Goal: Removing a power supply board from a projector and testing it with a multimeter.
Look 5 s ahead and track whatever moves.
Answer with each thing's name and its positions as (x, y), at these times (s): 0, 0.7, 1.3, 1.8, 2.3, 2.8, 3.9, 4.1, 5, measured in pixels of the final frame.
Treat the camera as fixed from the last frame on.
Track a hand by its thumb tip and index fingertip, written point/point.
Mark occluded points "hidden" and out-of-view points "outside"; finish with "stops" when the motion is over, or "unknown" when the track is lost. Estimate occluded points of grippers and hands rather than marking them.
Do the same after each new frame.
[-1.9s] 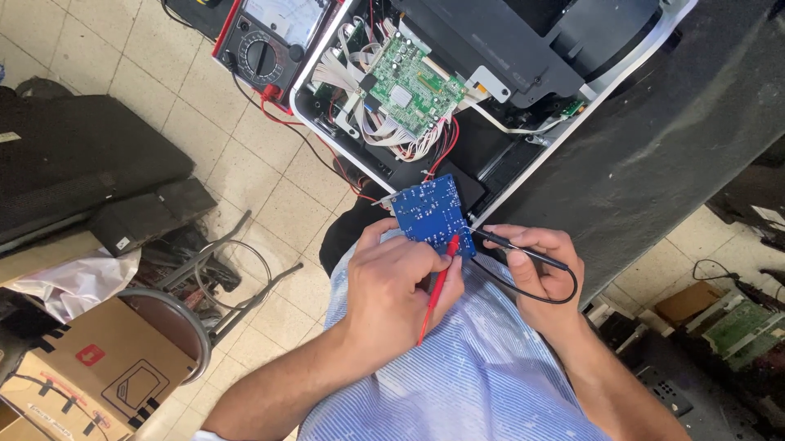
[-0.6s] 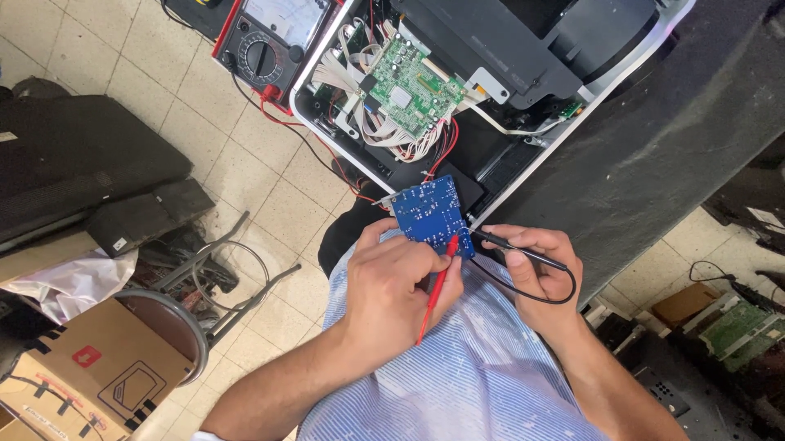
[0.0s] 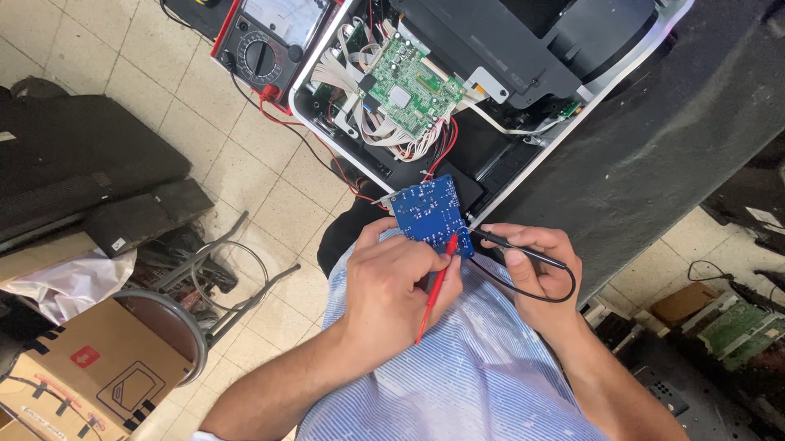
red test probe: (440, 276) (441, 273) (442, 274) (441, 274) (442, 275) (441, 275) (372, 307) (397, 319) (300, 246)
black test probe: (515, 249) (515, 249) (516, 250) (516, 250) (516, 250) (517, 249) (485, 321) (411, 314) (319, 271)
left hand: (459, 257)/(436, 277) (460, 258)/(437, 277) (459, 256)/(436, 280) (460, 258)/(437, 278) (459, 258)/(435, 280) (461, 257)/(437, 279) (397, 294)/(395, 298) (418, 333)/(411, 329) (322, 231)/(309, 254)
right hand: (511, 250)/(514, 242) (512, 251)/(514, 242) (511, 252)/(513, 243) (511, 252)/(513, 243) (511, 253)/(512, 242) (510, 251)/(513, 242) (471, 330)/(478, 311) (428, 340)/(421, 339) (411, 289)/(480, 230)

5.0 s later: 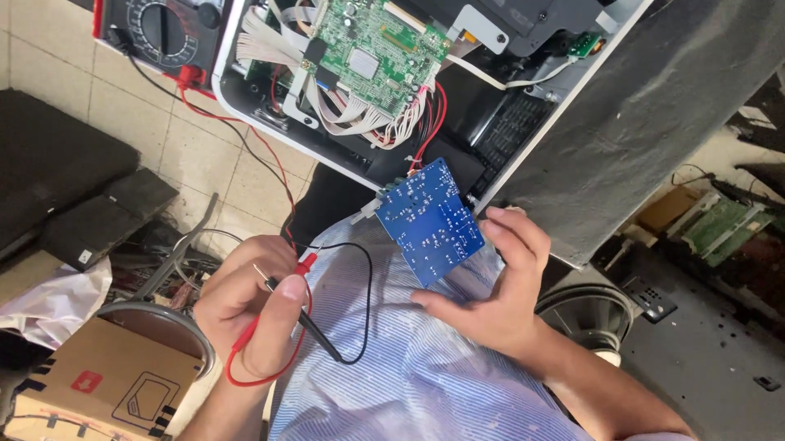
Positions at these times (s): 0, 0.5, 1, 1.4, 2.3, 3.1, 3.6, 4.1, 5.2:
blue power supply board with yellow transformer: (430, 222) (429, 221) (433, 220) (505, 180) (513, 175) stops
red test probe: (276, 298) (261, 293) (236, 300) (319, 291) (297, 270) outside (144, 243) hidden (211, 239)
black test probe: (307, 323) (294, 314) (278, 324) (361, 299) hidden outside hidden hidden (223, 230)
left hand: (299, 275)/(290, 301) (289, 264)/(266, 302) (275, 260)/(271, 302) (372, 254)/(353, 289) (356, 242)/(313, 250) outside (183, 170)/(154, 221) (253, 247)/(236, 233) outside
right hand: (416, 299)/(488, 225) (417, 290)/(490, 229) (434, 290)/(506, 214) (574, 213)/(529, 210) (631, 202)/(597, 160) (472, 314)/(490, 269) (125, 271)/(161, 254) (213, 243)/(265, 253) (263, 252)/(258, 236)

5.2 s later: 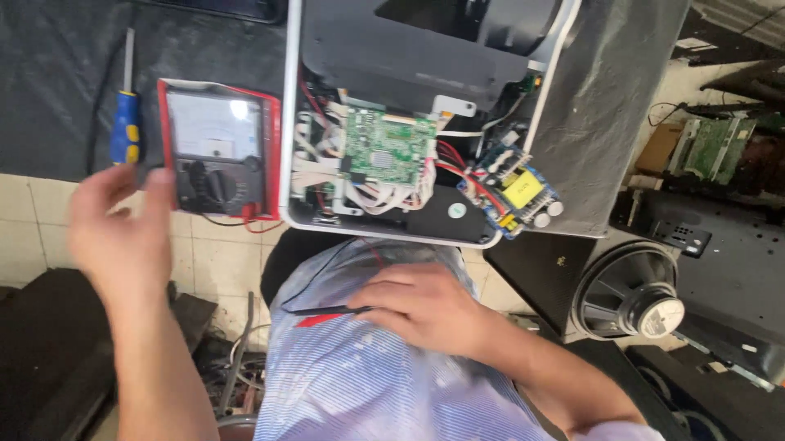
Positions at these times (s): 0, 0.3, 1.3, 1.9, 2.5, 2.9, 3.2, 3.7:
analog multimeter in red box: (220, 151) (214, 152) (224, 327) (127, 421) outside outside outside outside
red test probe: (324, 320) (322, 311) (388, 290) hidden hidden hidden hidden hidden
black test probe: (329, 310) (327, 303) (388, 283) hidden hidden hidden hidden hidden
left hand: (160, 177)/(131, 170) (206, 165)/(169, 152) (255, 334)/(231, 301) (164, 437)/(113, 425) outside outside outside outside
right hand: (364, 315)/(352, 305) (352, 317)/(353, 303) (397, 303)/(379, 265) outside outside/(16, 309) outside outside (97, 193)/(108, 197)

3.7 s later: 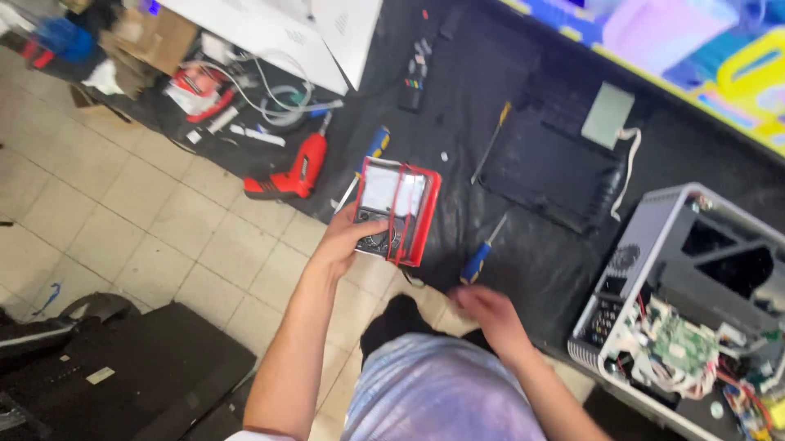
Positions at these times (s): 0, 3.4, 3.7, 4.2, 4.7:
analog multimeter in red box: (395, 212) (378, 189) stops
left hand: (388, 225)/(386, 206) (554, 332)/(552, 334) (547, 308)/(551, 304) (565, 238)/(610, 274) (560, 231)/(612, 271)
right hand: (462, 295)/(451, 297) (706, 283)/(701, 281) (781, 344)/(772, 355) outside outside

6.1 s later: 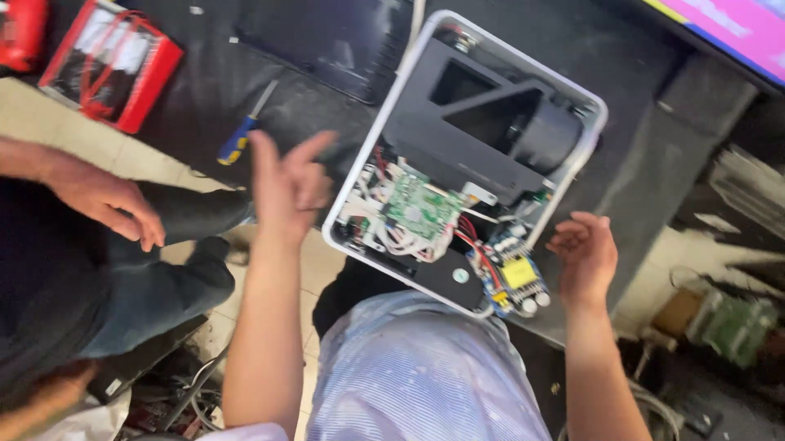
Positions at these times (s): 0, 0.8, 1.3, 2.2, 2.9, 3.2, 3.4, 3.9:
blue power supply board with yellow transformer: (512, 272) (514, 268) (505, 253) (507, 240) (506, 243) (505, 247) (503, 248) (494, 266)
left hand: (248, 139)/(331, 134) (472, 259)/(478, 255) (491, 243)/(487, 217) (485, 258)/(472, 233) (481, 255)/(467, 235) (482, 260)/(468, 242) (480, 264)/(468, 243) (469, 270)/(460, 248)
right hand: (604, 221)/(574, 219) (494, 285)/(529, 249) (489, 268)/(509, 245) (498, 248)/(529, 229) (486, 264)/(557, 226) (487, 265)/(555, 228) (487, 265)/(555, 228) (489, 283)/(548, 261)

